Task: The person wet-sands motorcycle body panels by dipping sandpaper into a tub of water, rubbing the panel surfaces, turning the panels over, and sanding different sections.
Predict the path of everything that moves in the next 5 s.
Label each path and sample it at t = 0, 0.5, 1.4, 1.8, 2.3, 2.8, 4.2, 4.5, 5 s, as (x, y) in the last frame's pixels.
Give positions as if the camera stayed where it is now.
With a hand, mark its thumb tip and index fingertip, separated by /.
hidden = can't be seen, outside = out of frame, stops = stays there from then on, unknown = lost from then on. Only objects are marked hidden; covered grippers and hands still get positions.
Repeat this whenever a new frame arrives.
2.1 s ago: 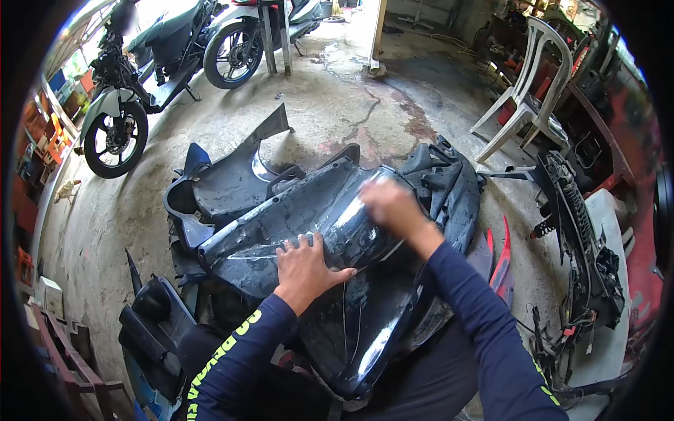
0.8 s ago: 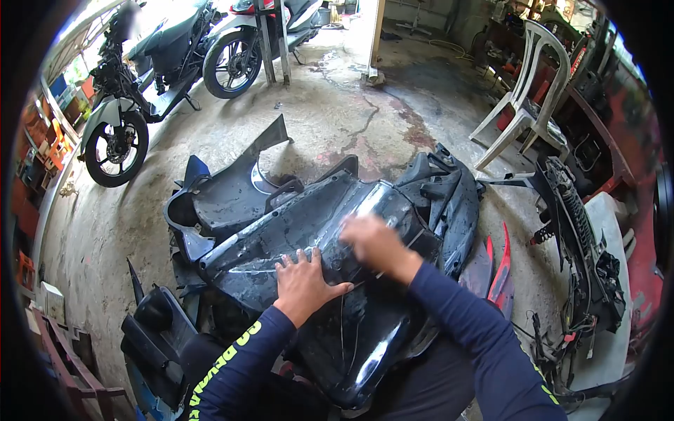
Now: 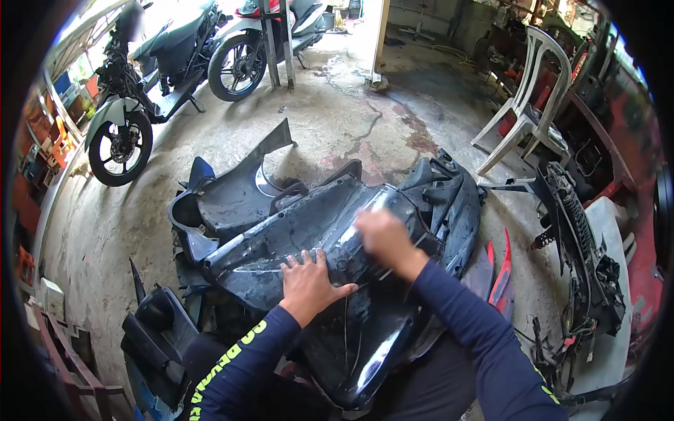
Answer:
left hand: (351, 287)/(315, 246) (352, 287)/(314, 248) (355, 285)/(314, 251) (354, 288)/(315, 250) (357, 287)/(315, 249) (354, 288)/(316, 271) (359, 288)/(319, 263) (360, 284)/(317, 257) (360, 288)/(318, 264)
right hand: (356, 226)/(361, 219) (347, 248)/(345, 239) (372, 198)/(375, 199) (343, 247)/(344, 238) (360, 229)/(358, 224) (373, 209)/(374, 202) (368, 224)/(367, 215) (361, 229)/(359, 222) (372, 211)/(375, 208)

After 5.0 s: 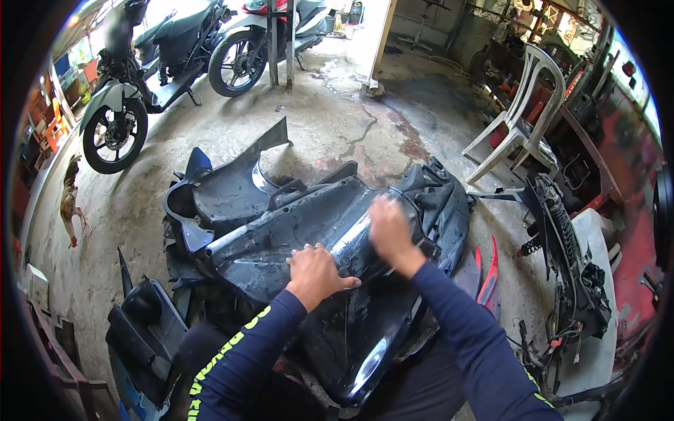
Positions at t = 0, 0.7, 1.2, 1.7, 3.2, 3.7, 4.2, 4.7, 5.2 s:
left hand: (358, 283)/(316, 259) (358, 283)/(319, 257) (359, 280)/(318, 258) (359, 282)/(318, 261) (365, 226)/(354, 207) (362, 232)/(361, 221) (364, 280)/(336, 229) stops
right hand: (372, 210)/(374, 207) (368, 223)/(364, 221) (348, 254)/(346, 245) (367, 227)/(366, 227) (404, 203)/(393, 212) (382, 216)/(379, 209) (374, 235)/(365, 223) (366, 244)/(363, 231) (375, 235)/(371, 226)

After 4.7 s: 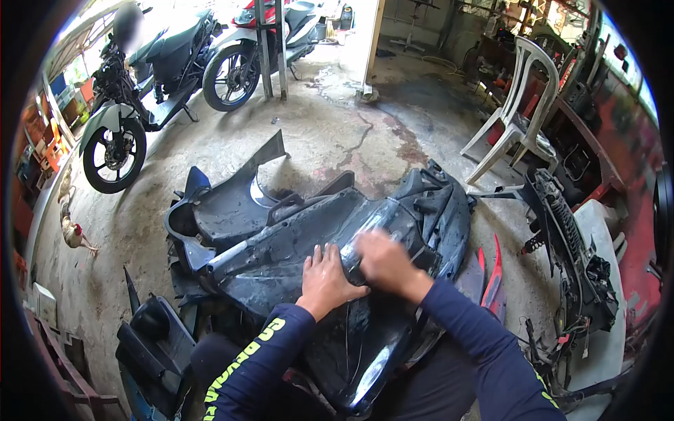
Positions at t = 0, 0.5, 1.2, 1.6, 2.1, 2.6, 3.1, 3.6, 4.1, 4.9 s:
right hand: (363, 255)/(359, 243) (372, 246)/(368, 236) (388, 228)/(384, 221) (366, 246)/(360, 238) (368, 238)/(368, 233) (363, 240)/(358, 234) (376, 231)/(373, 221) (391, 223)/(386, 214) (389, 219)/(385, 211) (370, 243)/(363, 237)

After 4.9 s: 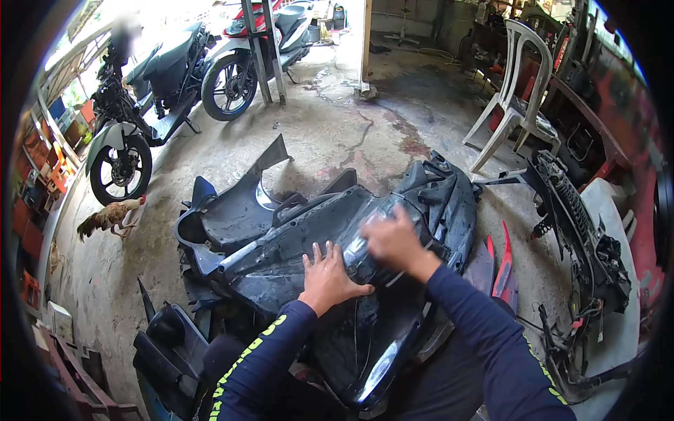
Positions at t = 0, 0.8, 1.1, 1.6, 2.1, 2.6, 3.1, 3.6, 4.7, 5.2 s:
right hand: (372, 237)/(365, 231) (375, 252)/(368, 243) (382, 231)/(382, 226) (366, 246)/(360, 239) (359, 254)/(351, 249) (374, 231)/(370, 221) (391, 209)/(387, 203) (382, 235)/(375, 227) (365, 249)/(357, 239) (367, 252)/(361, 246)

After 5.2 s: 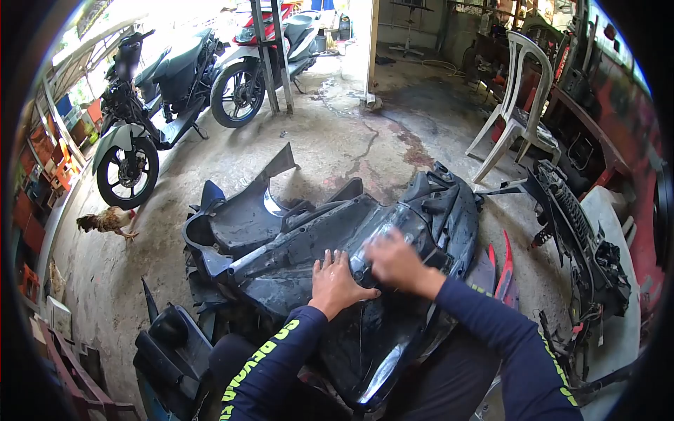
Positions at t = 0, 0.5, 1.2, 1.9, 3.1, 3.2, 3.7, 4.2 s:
large black motorcycle front fairing: (351, 266) (350, 266) (334, 252) (294, 209) (302, 193) (300, 194) (300, 196) (303, 199)
folded piece of sandpaper: hidden hidden (441, 207) (388, 279) (397, 274) (384, 247) (402, 279) (401, 189)
left hand: (375, 292)/(342, 251) (375, 292)/(342, 251) (353, 273)/(317, 229) (303, 234)/(306, 176) (323, 213)/(334, 187) (326, 213)/(334, 188) (324, 212)/(335, 188) (297, 226)/(322, 179)
right hand: (374, 257)/(368, 251) (385, 245)/(379, 235) (450, 208)/(446, 201) (390, 274)/(387, 269) (392, 267)/(387, 268) (383, 247)/(377, 243) (401, 268)/(401, 268) (408, 195)/(397, 182)

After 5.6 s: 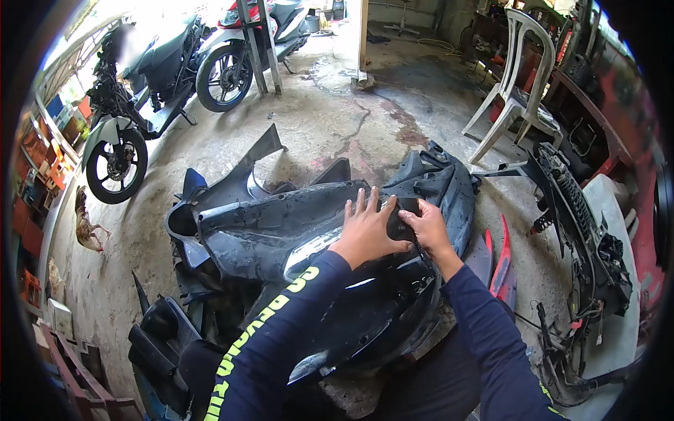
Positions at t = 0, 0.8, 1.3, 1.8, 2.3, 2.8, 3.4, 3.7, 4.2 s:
large black motorcycle front fairing: (318, 256) (311, 259) (321, 253) (280, 225) (290, 234) (298, 233) (298, 233) (294, 230) (295, 221)
folded piece of sandpaper: (406, 208) (406, 200) (405, 199) (380, 257) (385, 211) (376, 207) (378, 206) (349, 216) (362, 200)
right hand: (399, 210)/(397, 204) (397, 204)/(400, 202) (397, 202)/(400, 199) (387, 260)/(387, 256) (385, 227)/(381, 218) (367, 220)/(366, 205) (374, 213)/(374, 199) (355, 224)/(352, 209) (362, 209)/(361, 196)

